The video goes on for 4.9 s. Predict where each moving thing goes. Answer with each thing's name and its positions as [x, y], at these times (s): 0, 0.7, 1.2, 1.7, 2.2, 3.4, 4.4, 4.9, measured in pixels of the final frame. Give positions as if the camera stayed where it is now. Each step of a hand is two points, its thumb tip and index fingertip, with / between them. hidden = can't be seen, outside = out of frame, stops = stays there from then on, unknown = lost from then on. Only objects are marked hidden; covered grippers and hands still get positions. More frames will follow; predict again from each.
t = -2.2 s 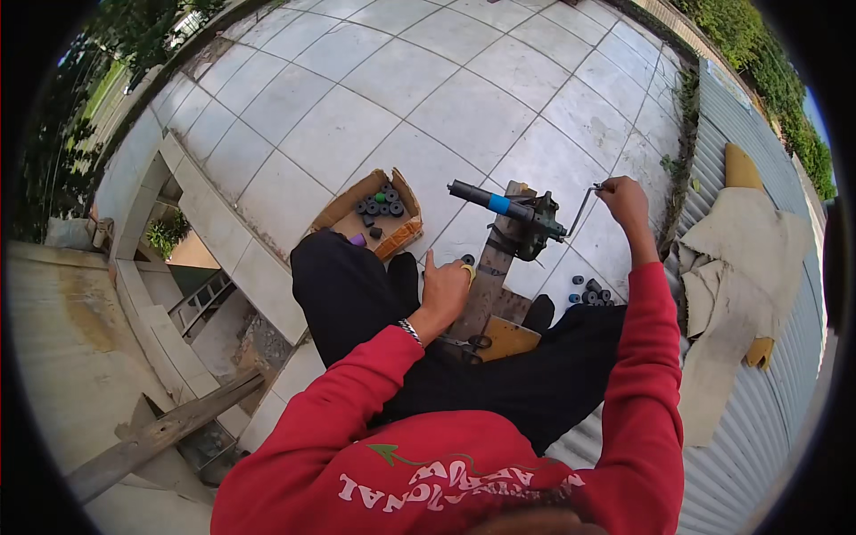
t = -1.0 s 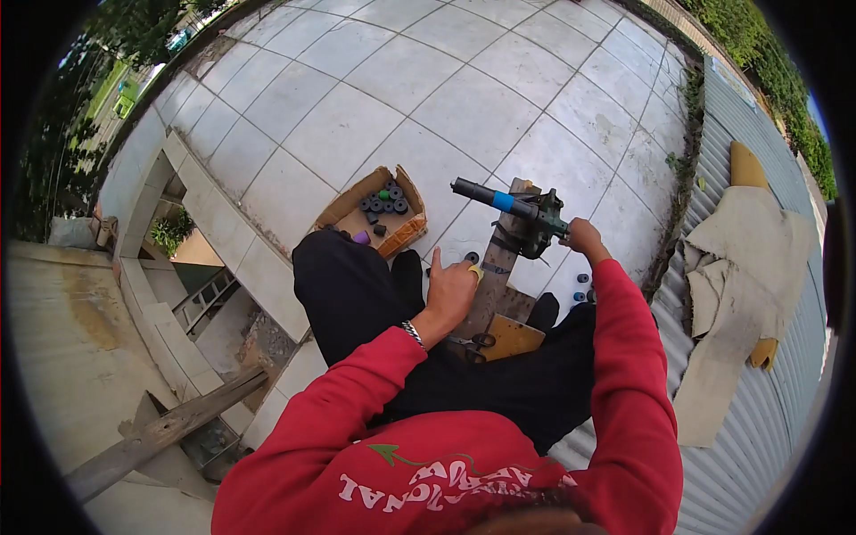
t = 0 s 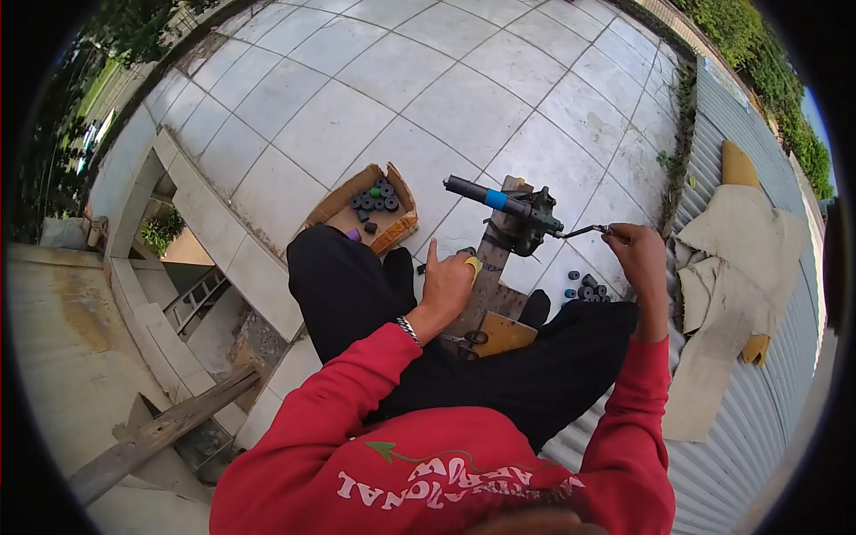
metal crank handle of the winder: [583, 231] [551, 277] [548, 275] hidden hidden hidden [545, 271] [545, 271]
left hand: [468, 272]/[468, 269] [463, 265]/[470, 259] [470, 259]/[480, 243] [468, 259]/[481, 240] [466, 257]/[477, 238] [485, 201]/[490, 184] [492, 200]/[489, 191] [483, 194]/[476, 190]
right hand: [609, 237]/[614, 230] [556, 311]/[562, 310] [549, 316]/[554, 311] [533, 253]/[540, 250] [510, 216]/[512, 196] [497, 210]/[505, 189] [487, 235]/[480, 239] [488, 244]/[488, 249]

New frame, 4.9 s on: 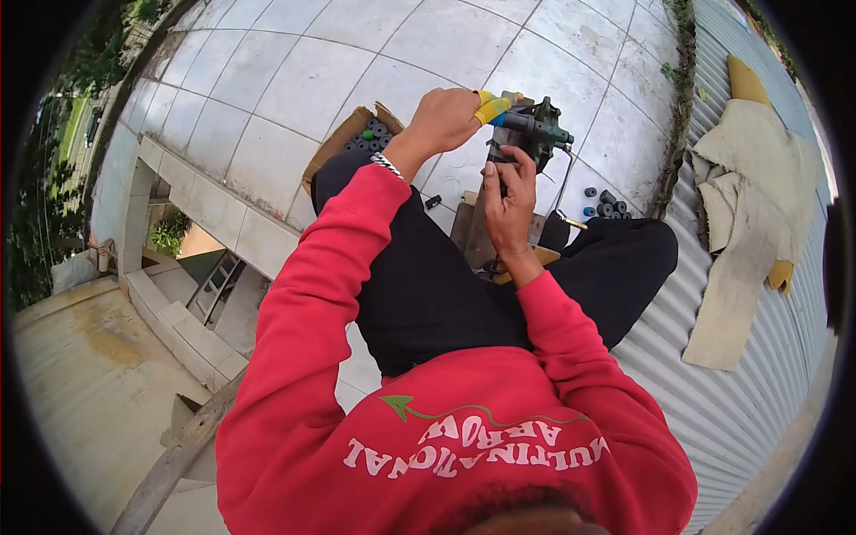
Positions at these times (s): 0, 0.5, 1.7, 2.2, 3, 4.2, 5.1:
black-handled scissors: [492, 269] [492, 269] [492, 269] [492, 269] [492, 269] [485, 257] [521, 140]
left hand: [478, 113]/[471, 111] [476, 110]/[470, 109] [479, 112]/[473, 110] [475, 102]/[466, 102] [462, 96]/[454, 95] [471, 118]/[479, 98] [471, 120]/[477, 99]
right hand: [492, 165]/[493, 171] [499, 144]/[498, 145] [477, 172]/[493, 173] [592, 170]/[599, 180] [586, 173]/[593, 180] [508, 274]/[503, 255] [539, 175]/[541, 149]

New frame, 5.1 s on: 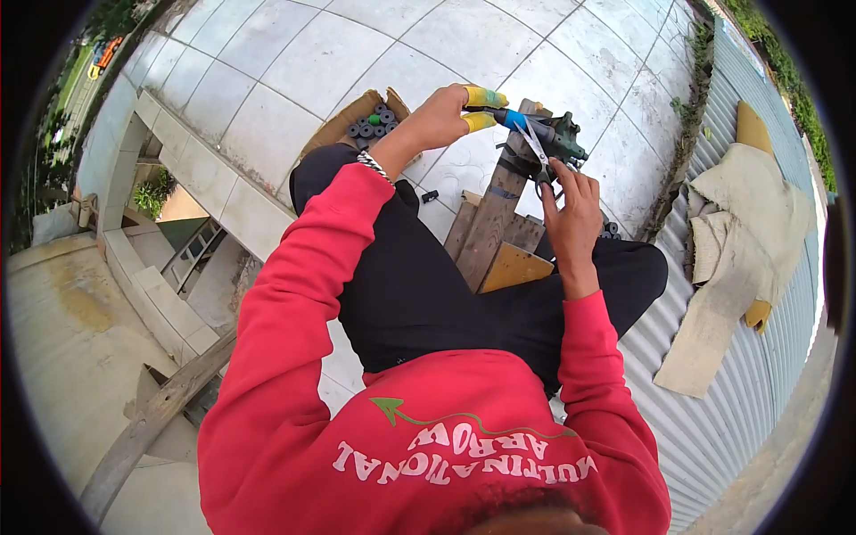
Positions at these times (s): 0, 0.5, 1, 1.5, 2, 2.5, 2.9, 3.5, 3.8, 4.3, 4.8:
black-handled scissors: [538, 150] [537, 148] [484, 263] [492, 258] [501, 253] [501, 253] hidden hidden hidden hidden hidden
left hand: [491, 121]/[500, 103] [492, 121]/[502, 102] [419, 113]/[417, 83] [394, 194]/[394, 171] [446, 255]/[439, 252] [436, 230]/[430, 232] [437, 197]/[434, 201] [442, 184]/[442, 189] [431, 156]/[433, 162] [427, 148]/[429, 153] [418, 156]/[423, 157]
right hand: [549, 186]/[555, 162] [545, 180]/[549, 157] [502, 273]/[505, 260] [467, 269]/[468, 260] [435, 281]/[438, 273] [421, 284]/[424, 274] [426, 266]/[431, 259] [443, 247]/[451, 238] [426, 255]/[430, 251] [434, 245]/[428, 242] [426, 275]/[424, 278]

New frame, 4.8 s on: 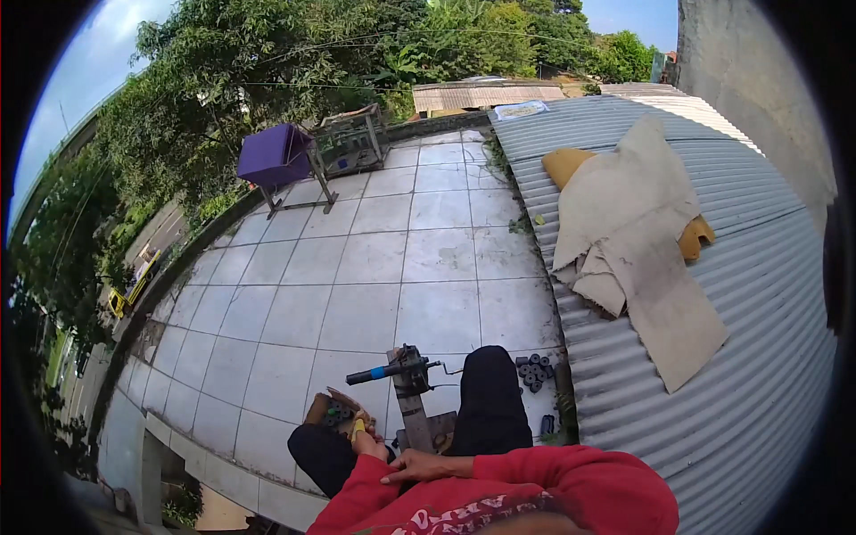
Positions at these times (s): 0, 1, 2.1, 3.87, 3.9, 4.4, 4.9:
left hand: [359, 422]/[362, 421] [447, 417]/[451, 397] [513, 450]/[526, 429] [520, 455]/[519, 445] [520, 455]/[520, 445] [437, 386]/[435, 384] [421, 414]/[422, 414]
right hand: [386, 480]/[393, 485] [397, 485]/[384, 485] [395, 495]/[387, 494] [401, 471]/[397, 474] [403, 473]/[397, 475] [421, 446]/[422, 441] [408, 455]/[410, 456]

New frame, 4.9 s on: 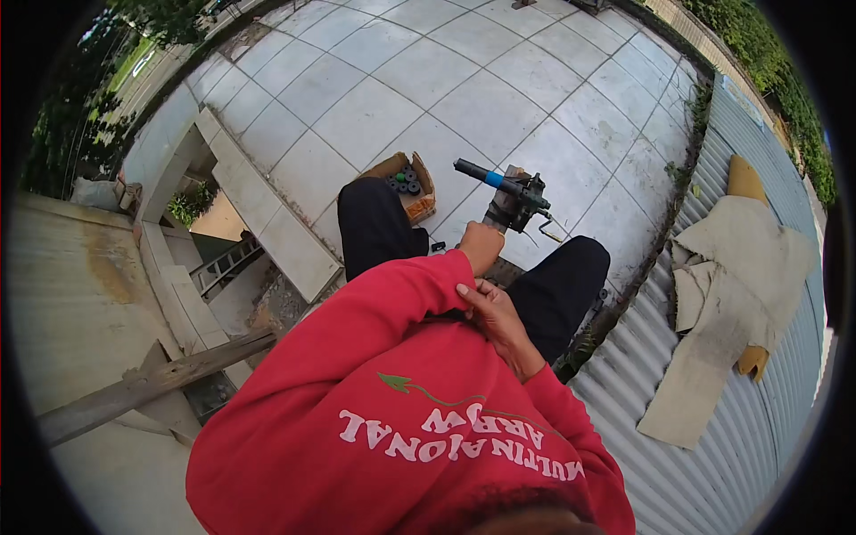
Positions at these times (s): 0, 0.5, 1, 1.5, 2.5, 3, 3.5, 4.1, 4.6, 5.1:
left hand: [491, 246]/[491, 247] [486, 256]/[484, 252] [368, 229]/[356, 201] [345, 364]/[351, 373] [386, 289]/[391, 298] [388, 269]/[394, 278] [377, 282]/[385, 290] [328, 367]/[337, 374] [318, 355]/[326, 359] [364, 225]/[350, 193]
right hand: [465, 285]/[463, 285] [461, 294]/[455, 293] [555, 390]/[544, 391] [567, 368]/[560, 367] [518, 402]/[514, 389] [507, 412]/[509, 389] [515, 408]/[513, 384] [591, 338]/[587, 331] [571, 275]/[571, 268] [565, 272]/[564, 261]

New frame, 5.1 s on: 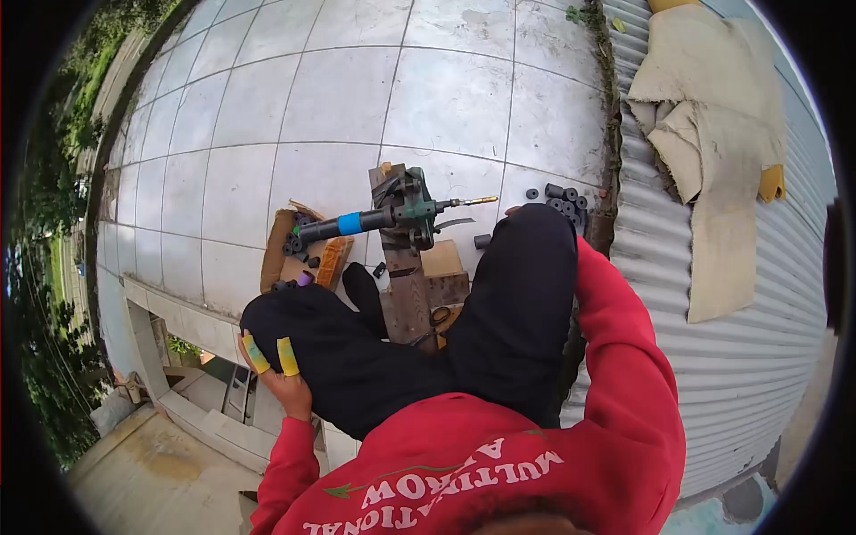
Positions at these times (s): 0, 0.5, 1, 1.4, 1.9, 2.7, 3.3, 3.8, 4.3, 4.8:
small dark thread spool: [483, 241] [492, 231] [573, 253] hidden hidden hidden hidden hidden hidden hidden
large dark gray thread spool: hidden hidden hidden hidden [274, 264] [303, 239] [267, 263] [374, 306] [397, 285] [404, 288]
left hand: [284, 347]/[248, 333] [271, 357]/[248, 346] [266, 364]/[250, 355] [296, 338]/[260, 323] [283, 319]/[275, 312] [303, 253]/[294, 240] [264, 282]/[247, 272] [328, 332]/[339, 298] [389, 323]/[370, 269] [391, 321]/[386, 281]
right hand: [526, 216]/[518, 202] [491, 237]/[493, 219] [564, 252]/[579, 250] [586, 262]/[600, 255] [619, 202]/[617, 183] [585, 208]/[583, 198] [577, 205]/[574, 191] [391, 333]/[357, 309] [395, 314]/[389, 277] [406, 309]/[400, 275]

